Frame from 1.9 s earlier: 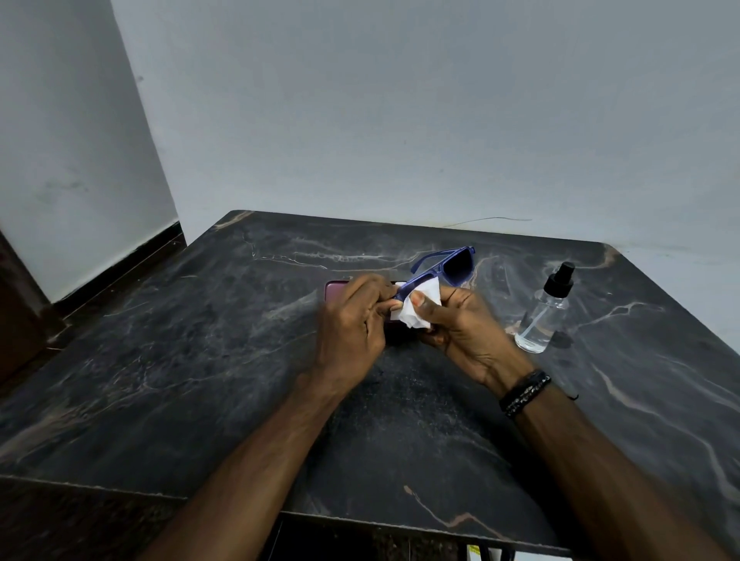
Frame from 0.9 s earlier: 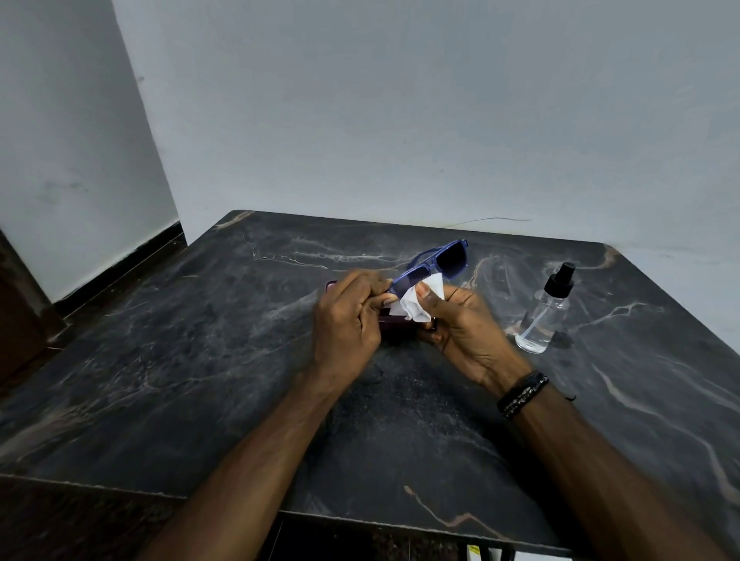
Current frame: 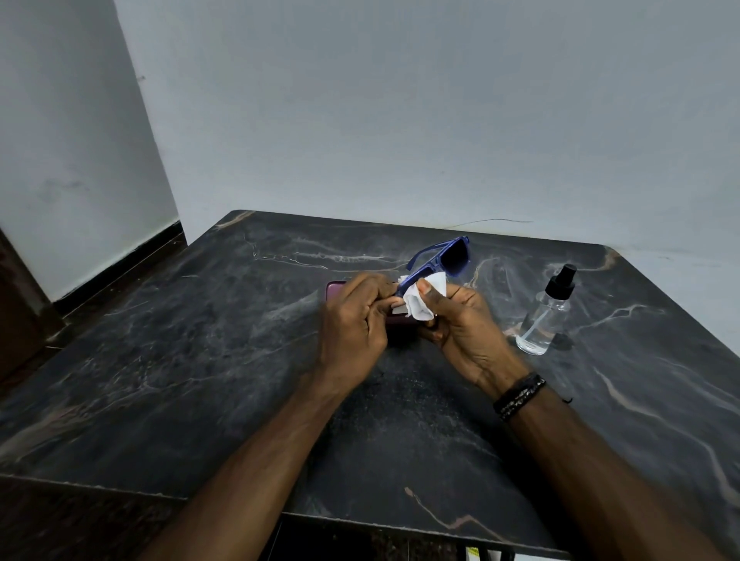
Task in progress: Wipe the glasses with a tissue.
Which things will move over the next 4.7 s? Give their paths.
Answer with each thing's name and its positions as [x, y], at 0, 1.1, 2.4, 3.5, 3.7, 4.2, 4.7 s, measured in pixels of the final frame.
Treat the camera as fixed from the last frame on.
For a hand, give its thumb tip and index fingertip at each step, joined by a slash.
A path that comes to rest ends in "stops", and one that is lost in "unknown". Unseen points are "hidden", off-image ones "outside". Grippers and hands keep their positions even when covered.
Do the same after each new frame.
blue sunglasses: [434, 266] [425, 255] [355, 234] [359, 228] [339, 219] [324, 217] [346, 244]
white tissue: [422, 296] [424, 300] [432, 283] [419, 287] [411, 287] [383, 291] [374, 317]
left hand: [378, 294]/[387, 294] [387, 302]/[397, 298] [355, 264]/[363, 279] [387, 289]/[367, 282] [370, 282]/[351, 273] [340, 276]/[324, 260] [336, 301]/[339, 273]
right hand: [418, 287]/[401, 292] [413, 285]/[403, 302] [410, 302]/[425, 262] [435, 283]/[428, 271] [437, 284]/[433, 273] [416, 286]/[420, 296] [404, 317]/[421, 321]

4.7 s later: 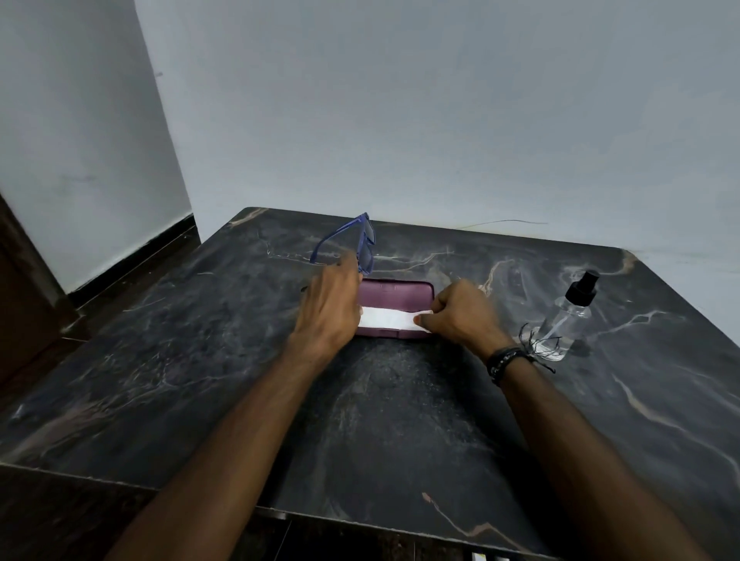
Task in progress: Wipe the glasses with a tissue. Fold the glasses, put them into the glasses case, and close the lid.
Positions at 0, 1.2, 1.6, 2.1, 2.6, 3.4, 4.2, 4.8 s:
blue sunglasses: [362, 245] [348, 244] [347, 241] [389, 239] [425, 285] [414, 278] [410, 287] [411, 286]
left hand: [351, 302]/[355, 274] [360, 317]/[339, 273] [366, 310]/[337, 272] [361, 260]/[355, 282] [380, 275]/[383, 296] [372, 265]/[362, 257] [366, 265]/[366, 266] [369, 272]/[369, 272]
right hand: [419, 319]/[435, 324] [391, 329]/[396, 325] [394, 337]/[401, 330] [452, 254]/[437, 275] [469, 247]/[458, 268] [464, 261]/[463, 257] [450, 277]/[444, 280] [452, 278]/[453, 282]

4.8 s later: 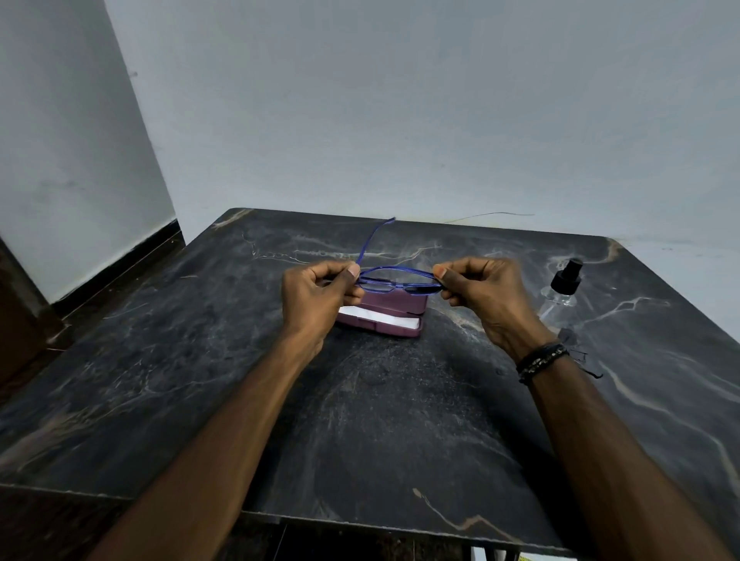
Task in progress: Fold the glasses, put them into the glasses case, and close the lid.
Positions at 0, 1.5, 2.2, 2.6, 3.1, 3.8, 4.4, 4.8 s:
blue sunglasses: [398, 281] [386, 280] [373, 313] [373, 314] [375, 318] [377, 317] hidden hidden
left hand: [354, 268]/[354, 269] [339, 274]/[348, 266] [331, 306]/[336, 295] [333, 310]/[336, 297] [340, 307]/[334, 294] [330, 270]/[332, 290] [345, 310]/[341, 298] [347, 316]/[340, 297]
right hand: [438, 272]/[439, 276] [427, 284]/[425, 275] [408, 319]/[413, 312] [410, 317]/[410, 313] [408, 309]/[417, 315] [413, 315]/[413, 292] [410, 312]/[411, 302] [406, 314]/[409, 306]

